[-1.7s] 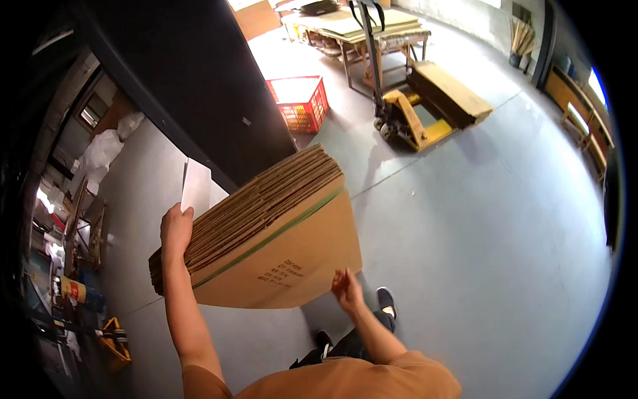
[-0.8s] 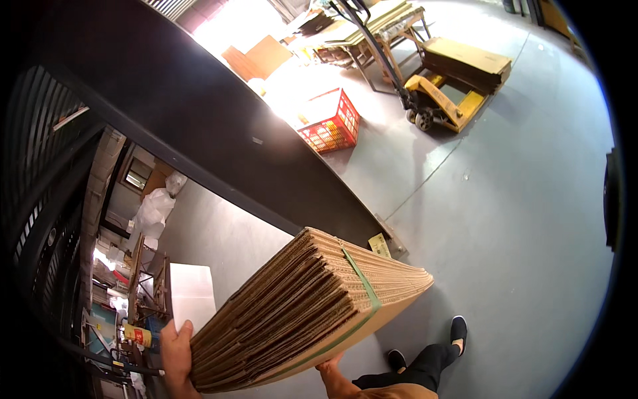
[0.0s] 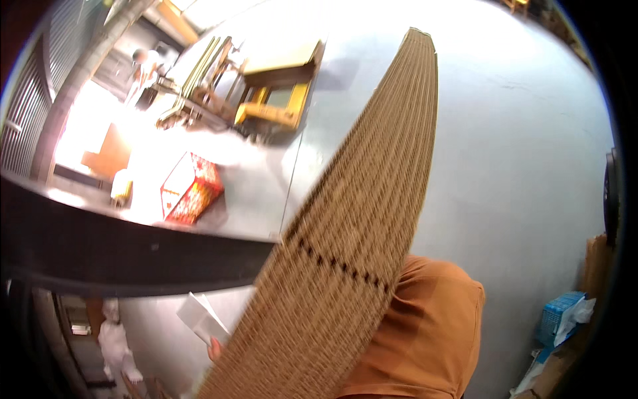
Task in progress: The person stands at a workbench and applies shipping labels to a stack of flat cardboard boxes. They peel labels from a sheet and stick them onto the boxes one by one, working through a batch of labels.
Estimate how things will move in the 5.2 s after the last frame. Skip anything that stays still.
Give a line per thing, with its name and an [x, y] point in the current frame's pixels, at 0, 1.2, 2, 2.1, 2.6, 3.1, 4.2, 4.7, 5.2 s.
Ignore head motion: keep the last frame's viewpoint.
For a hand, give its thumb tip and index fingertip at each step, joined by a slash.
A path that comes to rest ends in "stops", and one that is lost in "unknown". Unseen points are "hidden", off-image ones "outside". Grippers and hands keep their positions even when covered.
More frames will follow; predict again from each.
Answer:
bundle of flat cardboard boxes: [344, 244] [330, 48] [198, 53] [189, 58] [186, 63] [180, 73] [162, 84] [160, 95] [164, 99]
green plastic strap: hidden hidden outside [203, 7] [195, 29] [187, 40] [167, 53] [156, 67] [170, 65]
folded strip of barcode labels: [203, 319] [270, 107] [175, 114] [167, 115] [208, 108] [180, 111] [156, 118] [143, 144] [154, 164]
left hand: [221, 321]/[225, 324] [284, 135]/[292, 139] [183, 102]/[188, 104] [170, 112]/[175, 117] [207, 106]/[210, 109] [179, 112]/[182, 112] [154, 120]/[158, 118] [141, 145]/[144, 143] [154, 163]/[158, 161]
right hand: [369, 209]/[353, 207] [330, 5]/[326, 9] [223, 23]/[222, 26] [209, 34]/[208, 38] [205, 68]/[205, 71] [206, 71]/[216, 74] [172, 90]/[185, 86] [151, 123]/[156, 120] [187, 70]/[191, 64]

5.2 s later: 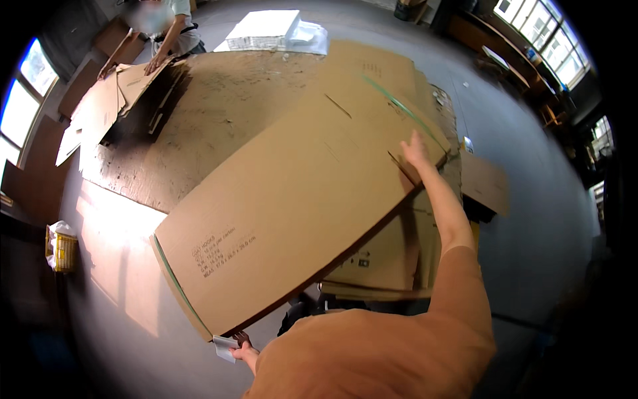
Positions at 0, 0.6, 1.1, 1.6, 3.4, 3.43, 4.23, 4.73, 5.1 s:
bundle of flat cardboard boxes: [299, 204] [291, 201] [287, 220] [303, 180] [368, 183] stops
green plastic strap: [401, 106] [389, 100] [439, 215] [419, 297] [385, 295] [385, 295] [349, 297] outside [431, 393]
folded strip of barcode labels: [226, 347] [221, 346] [135, 257] [159, 116] [344, 183] [345, 181] [348, 181] [338, 174] [305, 194]
left hand: [224, 345]/[227, 336] [219, 344]/[217, 337] [133, 260]/[138, 254] [160, 115]/[165, 115] [334, 187]/[328, 186] [334, 186]/[328, 185] [339, 189]/[334, 184] [331, 179]/[329, 181] [295, 202]/[299, 198]
right hand: [399, 143]/[412, 129] [413, 133]/[422, 137] [448, 258]/[451, 272] [401, 329]/[395, 336] [289, 283]/[282, 285] [290, 283]/[282, 284] [275, 303]/[277, 303] outside [412, 360]/[421, 360]

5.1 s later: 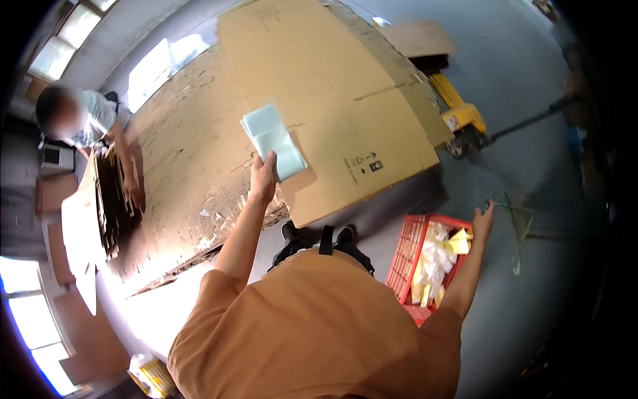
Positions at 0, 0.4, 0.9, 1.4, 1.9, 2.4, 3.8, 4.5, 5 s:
green plastic strap: [516, 224] [497, 186] hidden hidden hidden hidden hidden hidden hidden
folded strip of barcode labels: [273, 142] [274, 144] [290, 142] [235, 156] [235, 161] [275, 152] [459, 102] [445, 82] [415, 105]
folded strip of white text labels: hidden hidden [251, 140] [198, 172] [197, 203] [268, 200] [438, 120] [452, 112] [425, 127]
left hand: [270, 153]/[273, 149] [273, 158]/[275, 154] [251, 155]/[260, 156] [196, 177]/[199, 173] [190, 181]/[203, 181] [272, 177]/[277, 178] [443, 89]/[453, 97] [441, 89]/[443, 98] [401, 102]/[406, 100]
right hand: [477, 209]/[484, 204] [346, 157]/[345, 147] [297, 150]/[297, 144] [242, 160]/[243, 154] [240, 165]/[241, 159] [283, 170]/[286, 168] [475, 107]/[470, 91] [459, 97]/[452, 95] [442, 66]/[442, 66]

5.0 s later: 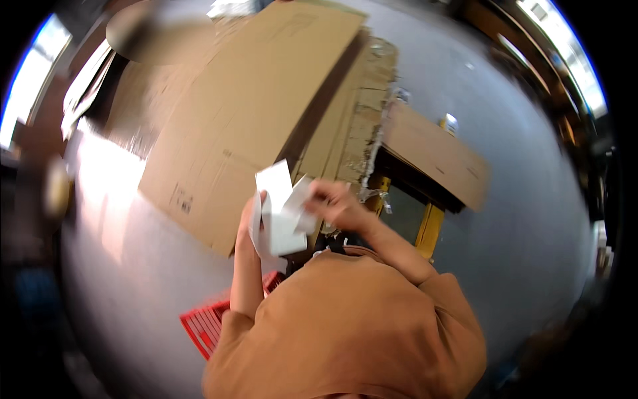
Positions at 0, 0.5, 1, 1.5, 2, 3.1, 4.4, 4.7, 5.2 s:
folded strip of barcode labels: [279, 206] [263, 214] [206, 249] [181, 266] [125, 193] [132, 113] [142, 142] [150, 149] [156, 160]
folded strip of white text labels: [259, 229] [259, 252] [216, 294] [187, 292] [135, 229] [129, 148] [128, 150] [131, 148] [142, 156]
scrap of white backing paper: [301, 202] [420, 217] [436, 272] [436, 272] [436, 272] hidden hidden hidden hidden
barcode label: hidden hidden hidden hidden hidden hidden hidden [155, 163] [161, 145]
left hand: [264, 191]/[278, 194] [237, 207]/[252, 206] [197, 258]/[218, 255] [174, 259]/[190, 258] [125, 208]/[131, 208] [131, 139]/[137, 139] [141, 143]/[148, 142] [145, 143]/[158, 141] [156, 154]/[166, 157]
right hand: [308, 203]/[313, 203] [403, 200]/[408, 175] [209, 235]/[202, 232] [193, 265]/[192, 272] [168, 220]/[160, 218] [129, 118]/[135, 114] [143, 136]/[147, 138] [164, 164]/[168, 166] [159, 153]/[167, 156]

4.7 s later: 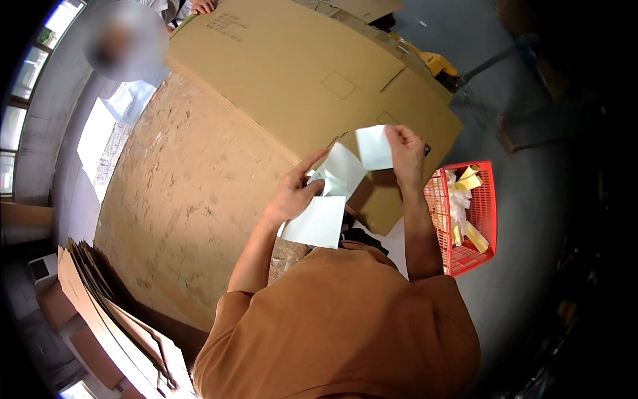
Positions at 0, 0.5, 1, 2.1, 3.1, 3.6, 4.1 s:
folded strip of barcode labels: [339, 172] [344, 180] [335, 157] [309, 163] [340, 138] [347, 183] [304, 203]
folded strip of white text labels: [315, 221] [327, 211] [318, 187] [337, 135] [339, 176] [329, 205] [339, 194]
barcode label: [375, 148] [344, 145] [353, 91] [339, 88] stops
left hand: [323, 184]/[329, 159] [339, 174]/[345, 163] [328, 157]/[329, 136] [335, 108]/[329, 88] [324, 133]/[329, 118] [331, 173]/[348, 158] [339, 163]/[339, 160]
right hand: [383, 131]/[380, 134] [358, 146]/[364, 136] [365, 93]/[365, 95] [347, 88]/[361, 85] [361, 141]/[355, 132] [363, 170]/[358, 158] [385, 160]/[384, 158]

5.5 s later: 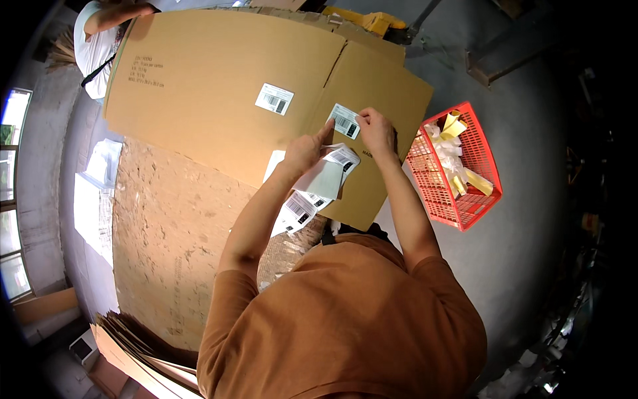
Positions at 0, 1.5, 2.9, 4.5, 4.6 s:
folded strip of barcode labels: [307, 204] [258, 253] stops
folded strip of white text labels: [324, 178] [277, 213] [246, 216] [273, 196] [274, 197]
white text label: hidden hidden [232, 189] [254, 88] [254, 90]
left hand: [332, 152]/[331, 120] [232, 225]/[218, 210] [238, 197]/[241, 191] [268, 195]/[264, 165] [270, 197]/[267, 168]
right hand: [356, 119]/[365, 115] [276, 177]/[272, 186] [241, 192]/[240, 182] [265, 82]/[267, 83] [264, 83]/[266, 84]

